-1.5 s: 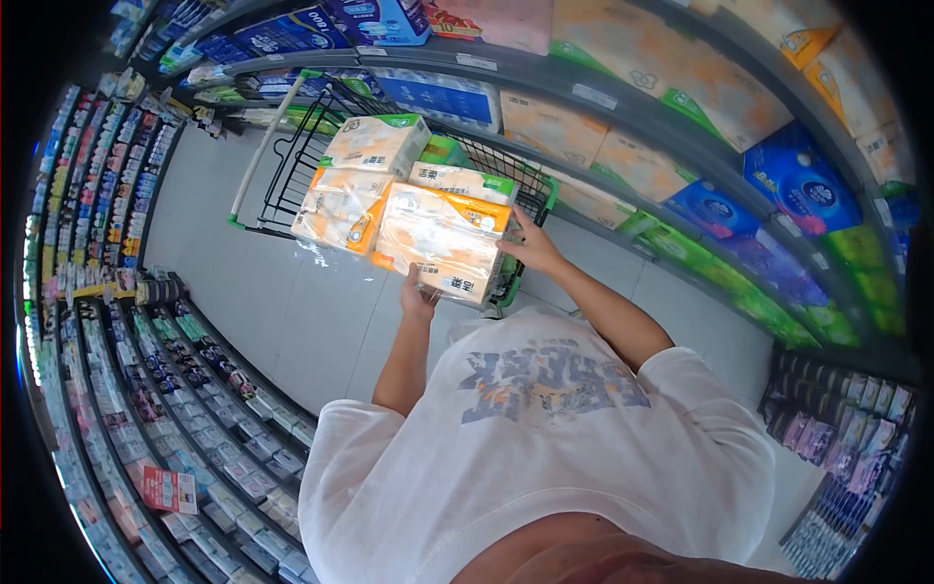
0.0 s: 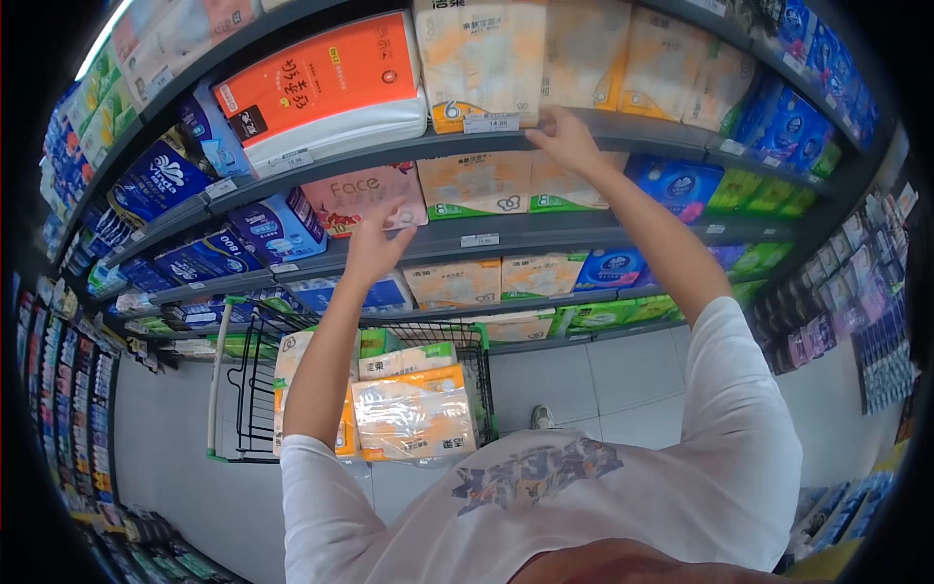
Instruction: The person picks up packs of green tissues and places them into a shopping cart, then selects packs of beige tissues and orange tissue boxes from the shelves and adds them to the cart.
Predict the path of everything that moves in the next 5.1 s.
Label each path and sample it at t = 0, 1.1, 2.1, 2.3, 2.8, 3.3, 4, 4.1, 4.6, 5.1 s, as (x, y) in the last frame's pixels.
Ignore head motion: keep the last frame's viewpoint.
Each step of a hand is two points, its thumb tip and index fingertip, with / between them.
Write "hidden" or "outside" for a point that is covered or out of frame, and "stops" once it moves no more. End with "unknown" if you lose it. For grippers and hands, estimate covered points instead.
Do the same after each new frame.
beige and orange tissue pack: (482, 61) (489, 53) (453, 187) (445, 222) (400, 313) (392, 349) stops
left hand: (411, 230)/(401, 200) (464, 77)/(440, 53) (437, 169)/(425, 150) (396, 249)/(385, 229) (388, 335)/(388, 336) (377, 346)/(393, 361) (372, 337)/(386, 367) (370, 340)/(386, 369) (368, 352)/(383, 375) (397, 389)/(393, 390)
right hand: (526, 138)/(539, 114) (522, 84)/(527, 51) (525, 144)/(533, 108) (486, 185)/(482, 118) (420, 290)/(419, 270) (430, 321)/(438, 305) (433, 337)/(439, 320) (435, 339)/(440, 317) (444, 347)/(442, 321) (554, 366)/(563, 367)

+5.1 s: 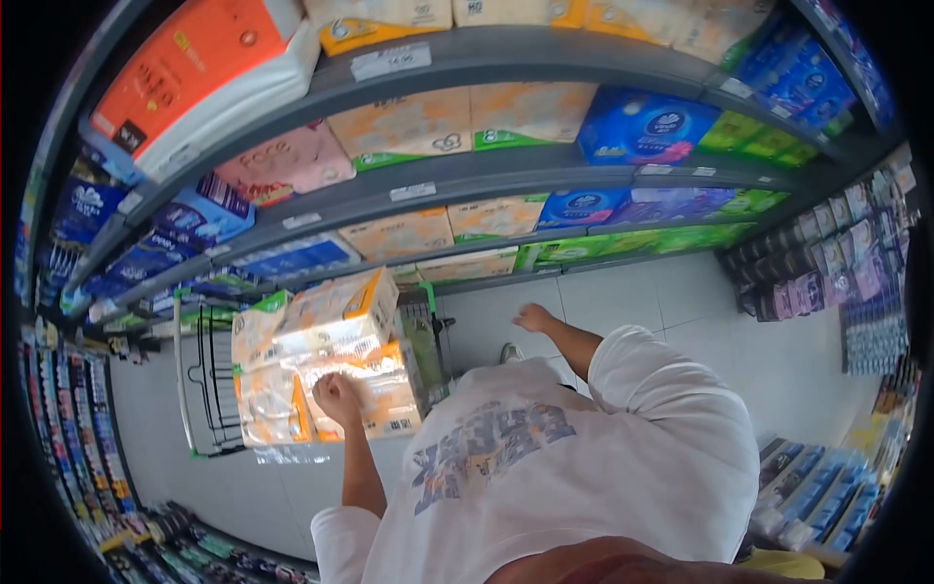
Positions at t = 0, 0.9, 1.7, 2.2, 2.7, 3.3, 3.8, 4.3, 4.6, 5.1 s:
shopping cart with green trim: (306, 371) (306, 371) (306, 371) (306, 371) (306, 371) (306, 371) (315, 351) (326, 363) (329, 354) (329, 354)
left hand: (336, 376)/(333, 376) (372, 389)/(357, 386) (368, 431)/(361, 428) (404, 557)/(405, 560) (362, 547)/(365, 546) (287, 523)/(291, 523) (243, 452)/(246, 450) (241, 457)/(244, 458) (224, 468)/(233, 462) (95, 186)/(87, 174)
right hand: (510, 326)/(522, 324) (544, 308)/(548, 309) (496, 342)/(502, 340) (416, 475)/(416, 462) (309, 513)/(309, 502) (217, 466)/(217, 460) (229, 420)/(233, 416) (255, 403)/(259, 396) (260, 355)/(261, 348) (209, 88)/(240, 41)

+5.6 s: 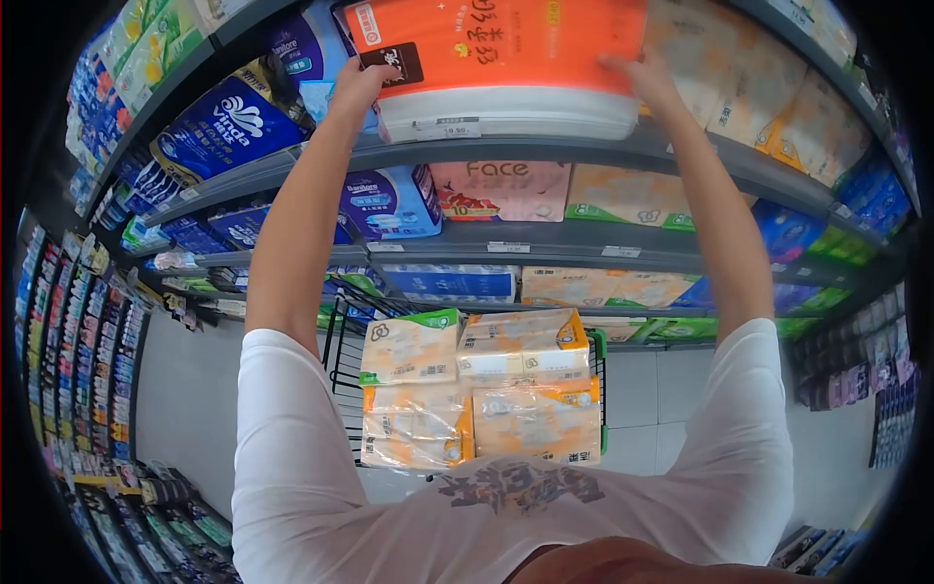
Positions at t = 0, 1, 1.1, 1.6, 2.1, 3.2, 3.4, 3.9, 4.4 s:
orange tissue box: (496, 44) (545, 114) (505, 159) (402, 395) (371, 388) (369, 368) stops
orange tissue box: hidden hidden hidden hidden hidden (484, 55) (484, 55) (493, 27) (491, 34)
left hand: (394, 70)/(386, 64) (210, 235)/(195, 205) (197, 270)/(183, 235) (317, 436)/(331, 430) (335, 451)/(353, 447) (358, 395)/(355, 407) (368, 302)/(363, 292) (413, 67)/(393, 50) (411, 50)/(396, 42)
right hand: (605, 54)/(609, 47) (466, 116)/(531, 41) (375, 176)/(413, 101) (400, 344)/(419, 342) (366, 361)/(376, 335) (446, 330)/(450, 315) (487, 239)/(491, 221) (602, 65)/(615, 49) (586, 41)/(601, 41)

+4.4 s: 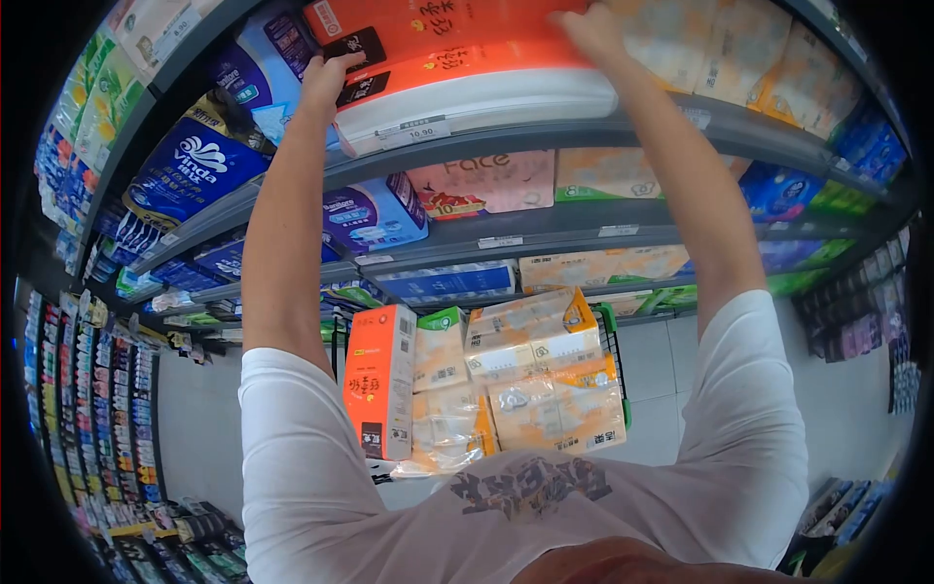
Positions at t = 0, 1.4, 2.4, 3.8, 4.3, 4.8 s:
shopping cart with green trim: (464, 387) (464, 387) (464, 387) (461, 366) stops
orange tissue box: (445, 20) hidden (425, 392) (451, 384) (455, 383) (439, 411)

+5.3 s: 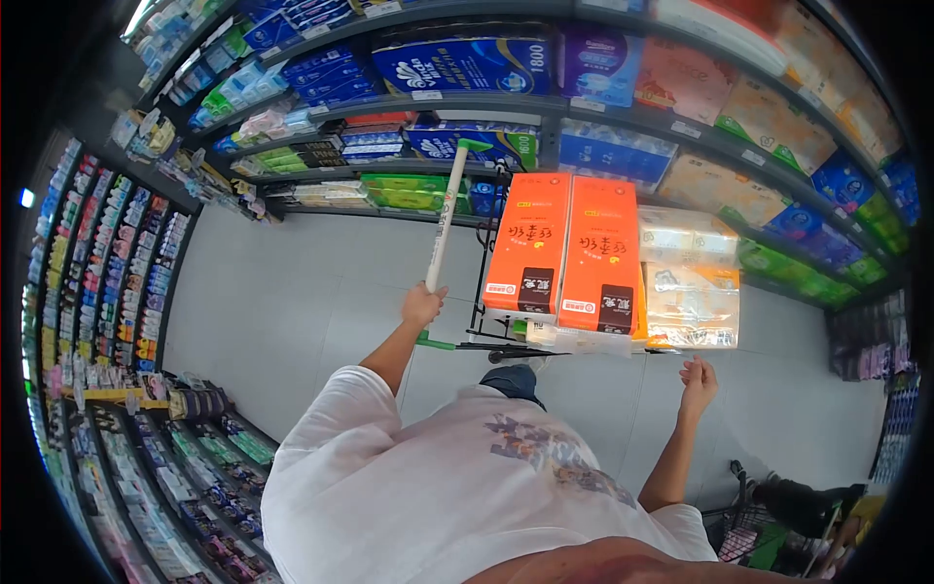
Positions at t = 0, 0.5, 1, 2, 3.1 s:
shopping cart with green trim: (572, 266) (544, 280) (520, 280) (528, 269) (474, 228)
left hand: (447, 289)/(436, 296) (416, 304)/(408, 307) (355, 331)/(362, 334) (280, 311)/(284, 312) (329, 189)/(331, 194)
right hand: (698, 361)/(695, 355) (609, 284)/(606, 278) (389, 226)/(404, 209) (419, 178)/(436, 175) (390, 167)/(402, 161)

